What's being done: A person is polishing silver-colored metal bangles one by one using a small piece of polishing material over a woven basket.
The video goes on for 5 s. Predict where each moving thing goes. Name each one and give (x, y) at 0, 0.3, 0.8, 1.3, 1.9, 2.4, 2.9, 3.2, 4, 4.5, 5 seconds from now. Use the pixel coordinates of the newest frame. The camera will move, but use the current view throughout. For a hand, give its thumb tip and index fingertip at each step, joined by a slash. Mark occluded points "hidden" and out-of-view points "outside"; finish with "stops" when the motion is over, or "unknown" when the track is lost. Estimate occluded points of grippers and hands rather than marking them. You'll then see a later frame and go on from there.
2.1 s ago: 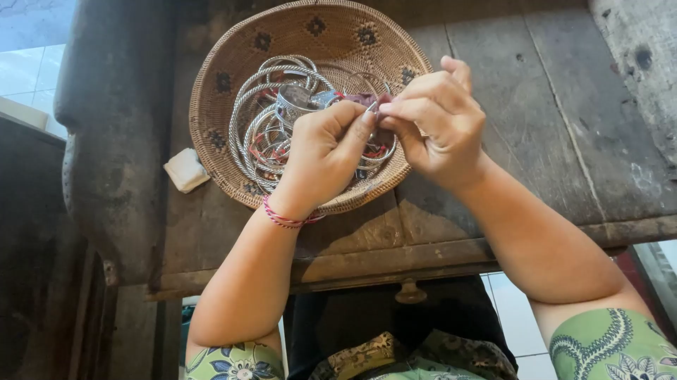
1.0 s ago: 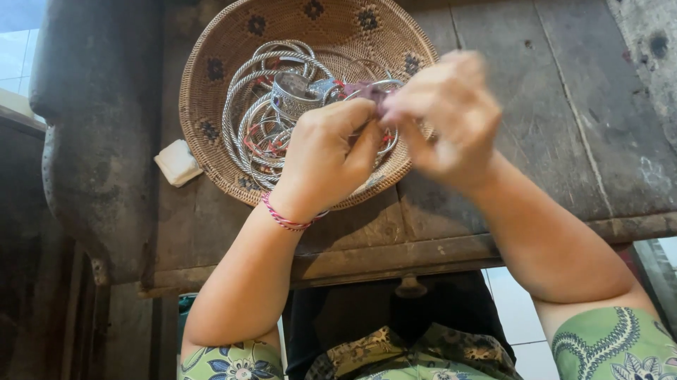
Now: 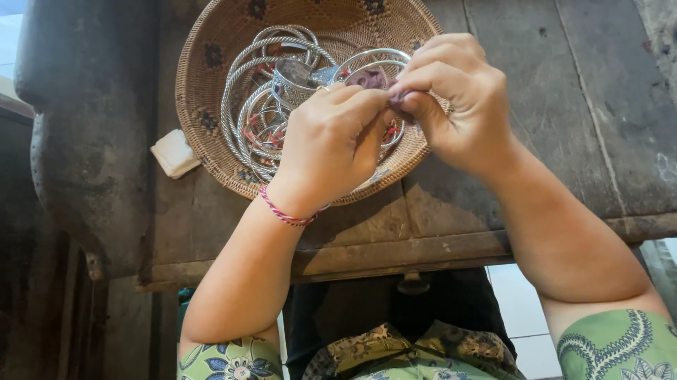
bunch of smooth silver bangles: (372, 76) (384, 82) (378, 82) (392, 87) (383, 84) (372, 76) (367, 68) (376, 75) (370, 64) stops
small purple polishing cloth: (399, 99) (417, 69) (401, 72) (430, 54) (416, 85) (396, 94) (395, 93) (411, 83) (402, 94) (394, 97) (394, 93)
left hand: (385, 107)/(386, 116) (389, 109)/(389, 115) (381, 99)/(380, 113) (385, 108)/(383, 125) (391, 115)/(387, 127) (388, 110)/(378, 128) (385, 109)/(382, 113) (390, 110)/(390, 111) (388, 108)/(378, 118) (377, 106)/(384, 110) (378, 106)/(382, 119)
right hand: (403, 98)/(395, 92) (442, 64)/(420, 66) (394, 100)/(398, 88) (442, 55)/(443, 52) (422, 77)/(415, 85) (401, 92)/(399, 91) (394, 96)/(391, 86) (418, 74)/(411, 78) (408, 90)/(398, 75) (400, 94)/(394, 77) (398, 95)/(390, 76)

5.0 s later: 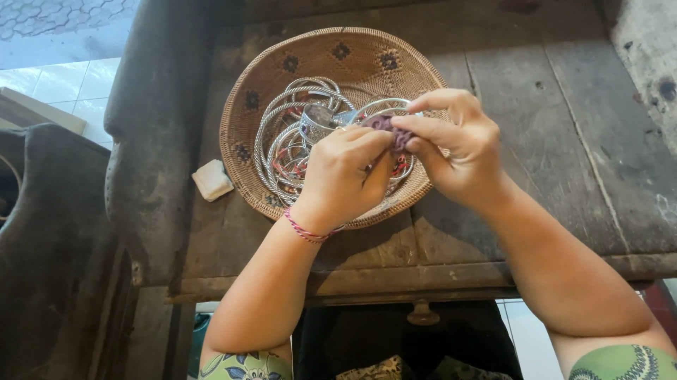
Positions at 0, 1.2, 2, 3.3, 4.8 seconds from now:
small purple polishing cloth: (402, 137) (403, 142) (431, 110) (397, 133) (399, 136)
left hand: (388, 147)/(391, 158) (396, 154)/(394, 162) (394, 144)/(398, 149) (393, 146)/(373, 169) (392, 148)/(383, 162)
right hand: (405, 139)/(399, 123) (406, 141)/(406, 138) (436, 110)/(428, 101) (406, 145)/(399, 118) (410, 137)/(395, 119)

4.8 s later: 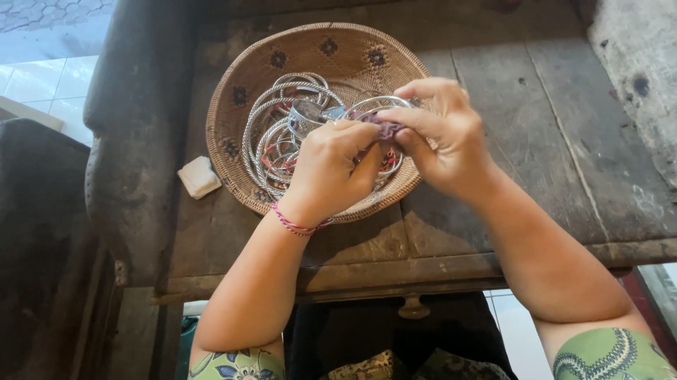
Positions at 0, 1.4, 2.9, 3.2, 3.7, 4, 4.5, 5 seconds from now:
bunch of smooth silver bangles: (379, 113) (384, 115) (377, 117) (377, 111) (376, 115) (376, 116) (386, 128) (386, 105)
small purple polishing cloth: (387, 129) (407, 111) (391, 129) (383, 131) (390, 121) (390, 123) (408, 111) (437, 82)
left hand: (381, 141)/(372, 155) (378, 131)/(384, 139) (384, 145)/(383, 154) (377, 135)/(380, 140) (379, 134)/(380, 147) (383, 135)/(378, 151) (375, 127)/(382, 141) (389, 142)/(385, 153)
right hand: (398, 130)/(383, 112) (410, 110)/(409, 96) (398, 125)/(398, 129) (391, 133)/(383, 111) (401, 120)/(390, 100) (396, 129)/(390, 106) (410, 111)/(407, 101) (439, 86)/(425, 85)

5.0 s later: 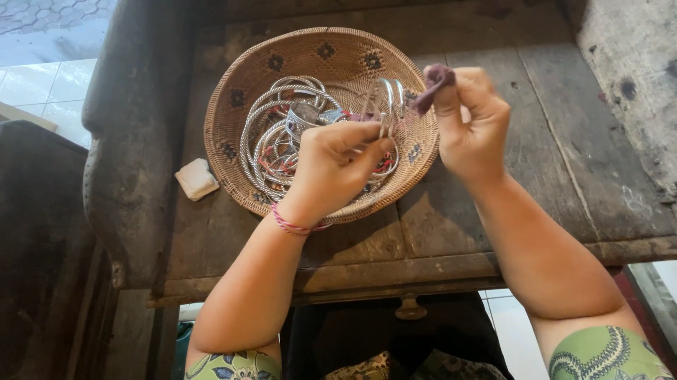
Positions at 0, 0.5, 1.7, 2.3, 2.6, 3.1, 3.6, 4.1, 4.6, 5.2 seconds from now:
bunch of smooth silver bangles: (385, 106) (375, 113) (380, 134) (378, 127) (371, 124) (377, 137) (376, 128) (377, 134) (381, 147) (393, 144)
small purple polishing cloth: (435, 83) (408, 117) (400, 131) (412, 112) (394, 130) (391, 135) (395, 134) (384, 134) (394, 133) (403, 122)
left hand: (389, 142)/(385, 153) (395, 145)/(389, 130) (370, 120)/(367, 145) (363, 117)/(367, 140) (350, 109)/(358, 135) (362, 126)/(366, 156) (375, 135)/(369, 161) (370, 128)/(349, 158) (371, 135)/(366, 162) (379, 139)/(364, 166)
right hand: (437, 88)/(423, 87) (411, 112)/(410, 126) (401, 125)/(392, 133) (422, 104)/(408, 116) (393, 143)/(390, 114) (393, 144)/(385, 132) (393, 141)/(384, 116) (388, 142)/(382, 116) (395, 137)/(386, 102) (409, 108)/(391, 130)

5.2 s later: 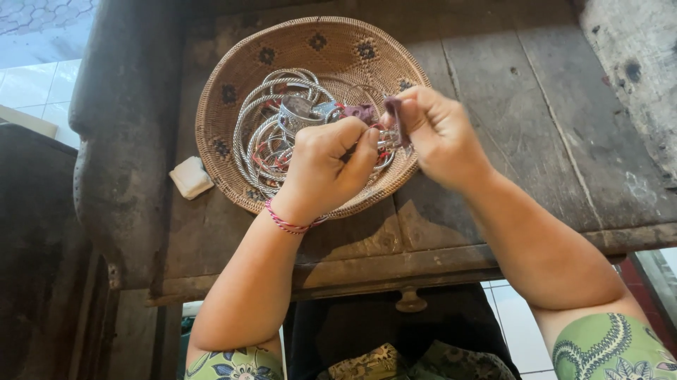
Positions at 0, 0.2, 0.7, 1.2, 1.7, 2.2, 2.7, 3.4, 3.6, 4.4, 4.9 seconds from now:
bunch of smooth silver bangles: (385, 138) (376, 133) (372, 128) (369, 134) (381, 120) (374, 116) (366, 111) (366, 96) (366, 99) (366, 113) (365, 116)
small purple polishing cloth: (396, 115) (381, 132) (378, 127) (395, 122) (408, 111) (395, 123) (383, 129) (384, 126) (390, 113) (380, 120) (381, 120)
left hand: (371, 133)/(357, 161) (371, 130)/(355, 161) (364, 122)/(355, 147) (344, 114)/(357, 141) (375, 135)/(384, 138) (375, 136)/(384, 139) (378, 139)/(374, 141) (366, 140)/(366, 150) (367, 146)/(373, 150) (371, 129)/(375, 132) (374, 128)/(375, 135)
right hand: (401, 100)/(384, 124) (381, 129)/(375, 132) (383, 137)/(375, 109) (388, 133)/(379, 118) (413, 112)/(399, 110) (399, 122)/(392, 125) (383, 129)/(391, 137) (390, 126)/(387, 121) (398, 110)/(392, 114) (385, 133)/(383, 109) (386, 129)/(385, 113)

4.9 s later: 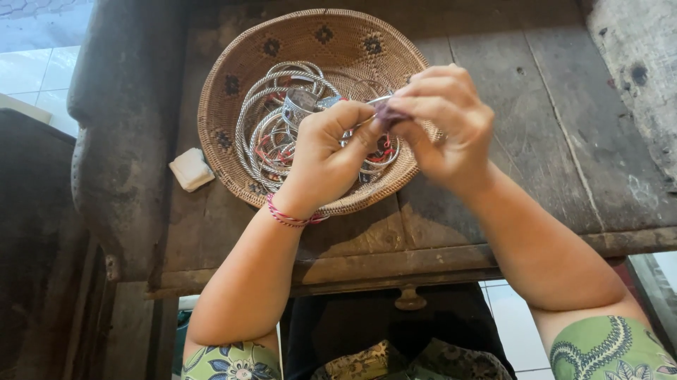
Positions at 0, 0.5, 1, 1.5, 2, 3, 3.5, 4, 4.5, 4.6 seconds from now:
bunch of smooth silver bangles: (372, 110) (373, 106) (377, 104) (373, 106) (377, 108) (373, 104) (371, 91) (369, 102) (378, 104) (377, 104)
small purple polishing cloth: (389, 114) (398, 119) (397, 111) (387, 114) (400, 109) (405, 110) (398, 111) (384, 113) (392, 112) (392, 113)
left hand: (381, 123)/(381, 130) (387, 132)/(386, 136) (388, 138)/(381, 145) (380, 126)/(385, 131) (383, 126)/(379, 134) (392, 134)/(388, 134) (376, 133)/(373, 146) (379, 119)/(379, 138) (381, 121)/(388, 132) (380, 122)/(383, 133)
right hand: (394, 124)/(393, 107) (396, 127)/(395, 116) (405, 112)/(404, 117) (391, 119)/(392, 105) (402, 111)/(400, 105) (414, 99)/(408, 113) (400, 116)/(403, 116) (389, 119)/(381, 93) (400, 112)/(393, 97) (394, 116)/(391, 98)

